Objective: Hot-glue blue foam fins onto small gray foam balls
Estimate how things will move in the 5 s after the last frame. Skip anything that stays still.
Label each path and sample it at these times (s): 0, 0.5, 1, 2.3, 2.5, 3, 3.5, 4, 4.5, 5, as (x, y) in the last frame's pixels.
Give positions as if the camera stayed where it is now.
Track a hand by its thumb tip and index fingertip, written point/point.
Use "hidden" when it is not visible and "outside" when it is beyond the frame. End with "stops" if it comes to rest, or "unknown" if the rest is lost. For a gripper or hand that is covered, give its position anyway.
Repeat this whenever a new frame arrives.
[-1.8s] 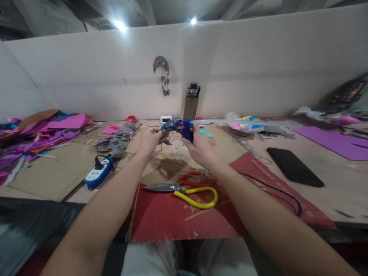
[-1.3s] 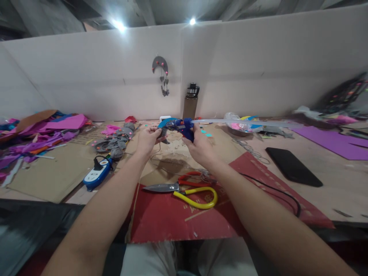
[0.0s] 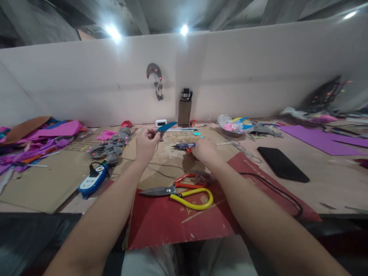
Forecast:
blue and gray foam piece with string: (164, 129) (167, 129) (172, 131) (172, 132) stops
left hand: (162, 132)/(158, 132) (164, 132)/(160, 132) (168, 133)/(164, 134) (173, 136)/(168, 137) (175, 138)/(171, 137) (174, 140)/(172, 139) (174, 139)/(172, 136) (171, 135)/(170, 138) stops
right hand: (190, 146)/(194, 146) (168, 138)/(172, 138) (177, 132)/(178, 134) (174, 135)/(175, 137) (174, 135)/(175, 137) (174, 138)/(172, 138) (178, 136)/(179, 133) (179, 134)/(179, 138) (178, 135)/(177, 139) (177, 136)/(176, 140)

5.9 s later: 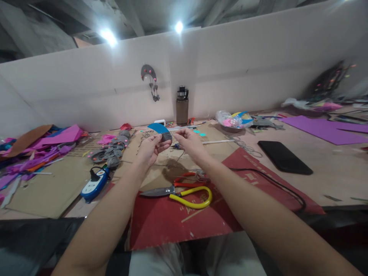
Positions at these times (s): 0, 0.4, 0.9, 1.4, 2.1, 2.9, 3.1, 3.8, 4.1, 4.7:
blue and gray foam piece with string: (162, 131) (156, 130) (161, 130) (160, 131) (149, 129) (150, 130) (151, 129) (154, 130) stops
blue hot glue gun: (178, 146) (178, 146) (178, 146) (178, 146) (178, 146) (178, 146) (185, 148) (177, 130) (175, 133) (174, 135)
left hand: (163, 135)/(163, 136) (157, 133)/(157, 135) (161, 134)/(159, 135) (159, 134)/(158, 135) (149, 133)/(150, 133) (150, 134)/(149, 134) (151, 134)/(150, 134) (155, 135)/(153, 135) stops
right hand: (174, 134)/(176, 135) (176, 136)/(179, 141) (174, 137)/(174, 141) (175, 135)/(175, 141) (178, 137)/(188, 136) (193, 134)/(197, 136) (187, 154)/(194, 153) (175, 141)/(174, 136) (173, 144)/(173, 140) (173, 146)/(173, 141)

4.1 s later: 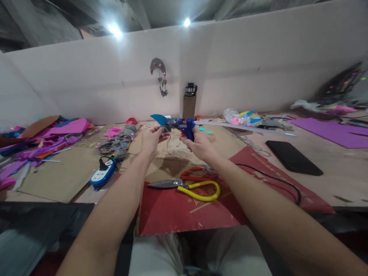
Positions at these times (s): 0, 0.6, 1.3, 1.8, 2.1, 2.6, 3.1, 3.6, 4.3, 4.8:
blue and gray foam piece with string: (162, 122) (164, 123) (163, 122) (161, 120) (160, 120) (158, 120) (158, 119) (163, 121) (171, 124) (175, 126)
blue hot glue gun: (186, 125) (185, 127) (185, 127) (187, 126) (188, 125) (190, 132) (191, 137) (193, 142) (205, 141) (205, 141)
left hand: (164, 128)/(162, 128) (165, 128)/(164, 129) (164, 128)/(163, 128) (162, 126)/(160, 127) (161, 125)/(159, 126) (159, 125)/(158, 126) (159, 124)/(158, 125) (163, 126)/(163, 126) (171, 127)/(170, 127) (174, 129)/(171, 130)

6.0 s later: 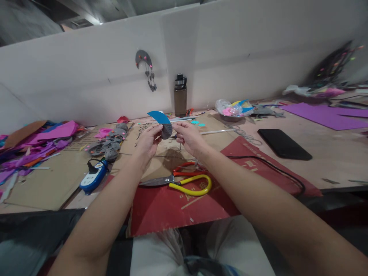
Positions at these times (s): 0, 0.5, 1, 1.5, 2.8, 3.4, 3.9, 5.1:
blue and gray foam piece with string: (164, 123) (165, 122) (165, 123) (165, 123) (166, 124) (169, 125) (173, 120) (172, 119)
left hand: (164, 125)/(161, 127) (163, 126)/(163, 126) (164, 126)/(162, 126) (163, 125)/(162, 126) (166, 128)/(162, 128) (170, 130)/(170, 130) (173, 128)/(169, 129) (169, 126)/(166, 124)
right hand: (171, 125)/(176, 127) (173, 125)/(176, 126) (172, 125)/(174, 127) (172, 126)/(173, 128) (172, 125)/(173, 127) (170, 126)/(172, 128) (171, 127)/(171, 129) (172, 130)/(172, 134)

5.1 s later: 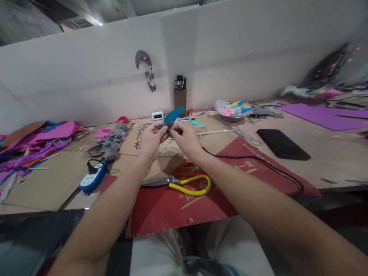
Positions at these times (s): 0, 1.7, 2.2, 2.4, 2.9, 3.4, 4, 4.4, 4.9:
blue and gray foam piece with string: (171, 120) (156, 124) (158, 124) (158, 124) (158, 123) (156, 121) (155, 120) (157, 120) (163, 120)
blue hot glue gun: hidden (176, 120) (176, 121) (176, 122) (177, 120) (178, 118) (181, 117) (182, 132) (176, 137)
left hand: (169, 126)/(166, 125) (156, 128)/(154, 129) (158, 128)/(156, 130) (158, 128)/(156, 130) (158, 127)/(155, 130) (155, 127)/(153, 128) (154, 126)/(153, 126) (156, 125)/(152, 127) (160, 125)/(159, 125)
right hand: (172, 130)/(172, 134) (176, 132)/(173, 122) (175, 132)/(174, 115) (175, 132)/(174, 115) (175, 132)/(174, 116) (178, 131)/(176, 120) (181, 129)/(179, 119) (184, 140)/(186, 139) (163, 136)/(168, 129)

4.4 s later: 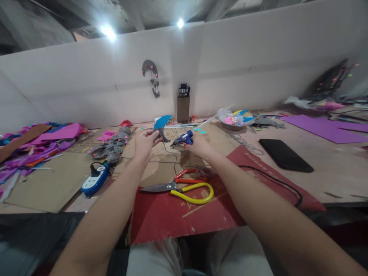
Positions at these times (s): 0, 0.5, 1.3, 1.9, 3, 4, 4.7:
blue and gray foam piece with string: (161, 126) (167, 127) (169, 127) (172, 128) (174, 129) (169, 132) (173, 132)
blue hot glue gun: (185, 139) (179, 143) (179, 143) (179, 143) hidden hidden hidden
left hand: (160, 131)/(156, 132) (165, 131)/(163, 131) (167, 131)/(163, 133) (169, 133)/(165, 134) (169, 132)/(169, 134) (175, 138)/(174, 135) (175, 137)/(174, 136)
right hand: (186, 146)/(189, 146) (166, 141)/(172, 135) (177, 134)/(175, 138) (179, 130)/(179, 134) (177, 133)/(178, 134) (175, 134)/(178, 134) (178, 134)/(178, 136)

